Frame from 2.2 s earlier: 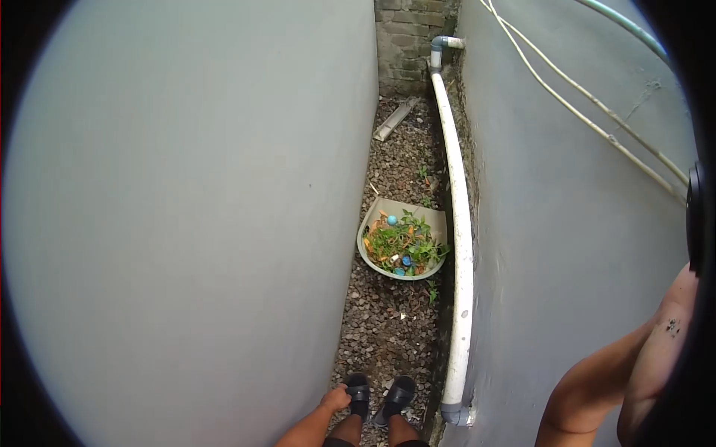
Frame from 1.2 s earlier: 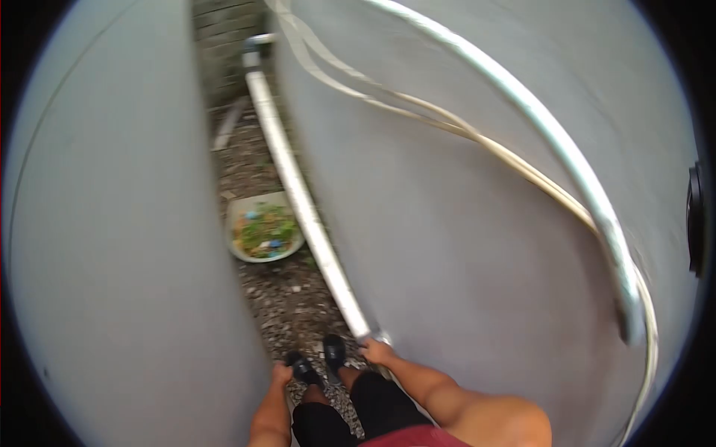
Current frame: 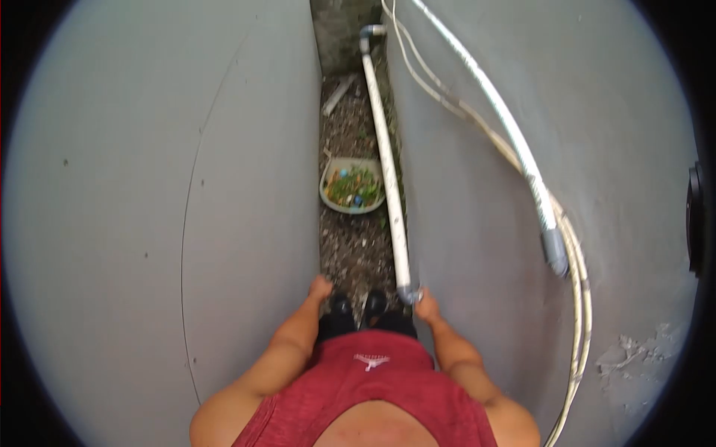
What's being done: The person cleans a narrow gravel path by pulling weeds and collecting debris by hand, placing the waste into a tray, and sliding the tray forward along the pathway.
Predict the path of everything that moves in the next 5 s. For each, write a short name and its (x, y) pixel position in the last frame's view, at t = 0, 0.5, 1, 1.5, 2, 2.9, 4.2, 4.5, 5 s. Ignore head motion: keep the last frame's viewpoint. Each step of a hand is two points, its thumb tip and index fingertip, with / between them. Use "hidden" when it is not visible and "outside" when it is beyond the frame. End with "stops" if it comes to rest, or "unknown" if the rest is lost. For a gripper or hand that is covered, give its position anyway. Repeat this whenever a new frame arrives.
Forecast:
pale green plastic tray with garden waste: (352, 186) (352, 186) (352, 186) (352, 186) (352, 186) (352, 186) (358, 208) stops
left hand: (329, 284)/(323, 280) (319, 292)/(316, 289) (326, 287)/(326, 288) (341, 266)/(339, 268) (342, 238)/(339, 244) (336, 251)/(333, 255) (341, 202)/(346, 208) (342, 210)/(343, 212) (341, 211)/(343, 212)
right hand: (417, 301)/(421, 289) (417, 296)/(422, 284) (418, 285)/(423, 273) (395, 222)/(405, 214) (386, 213)/(402, 203) (368, 234)/(371, 230) (386, 222)/(387, 224) (380, 229)/(382, 229) (383, 221)/(385, 220)

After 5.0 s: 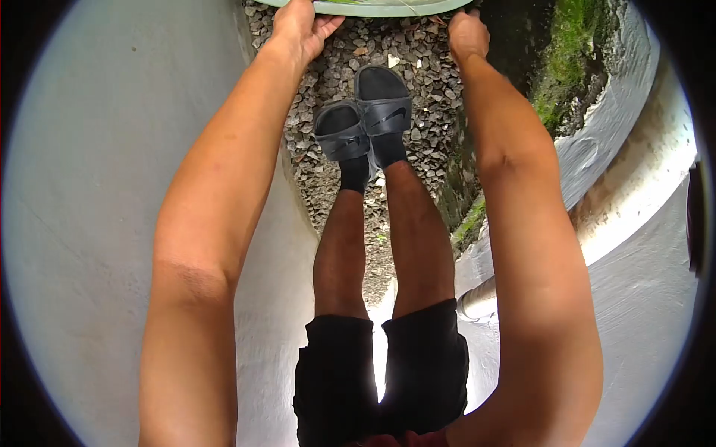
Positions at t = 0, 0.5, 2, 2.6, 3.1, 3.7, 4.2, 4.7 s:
small bunch of green weeds: hidden hidden hidden hidden (447, 38) (448, 36) (437, 66) (425, 53)
right hand: (460, 19)/(462, 14) (456, 21)/(457, 16) (467, 25)/(466, 18) (464, 18)/(464, 21) (466, 15)/(465, 19) (439, 34)/(456, 38) (433, 74)/(445, 69) (430, 56)/(437, 46)

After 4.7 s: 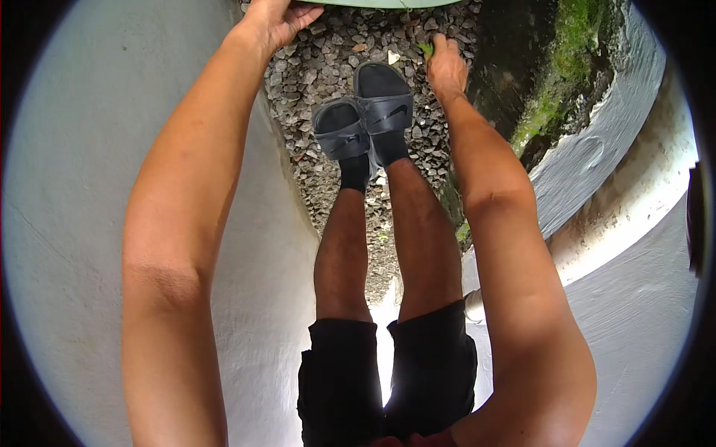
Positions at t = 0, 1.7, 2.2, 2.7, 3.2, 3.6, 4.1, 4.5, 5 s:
pale green plastic tray with garden waste: (380, 2) hidden outside outside outside outside outside outside outside

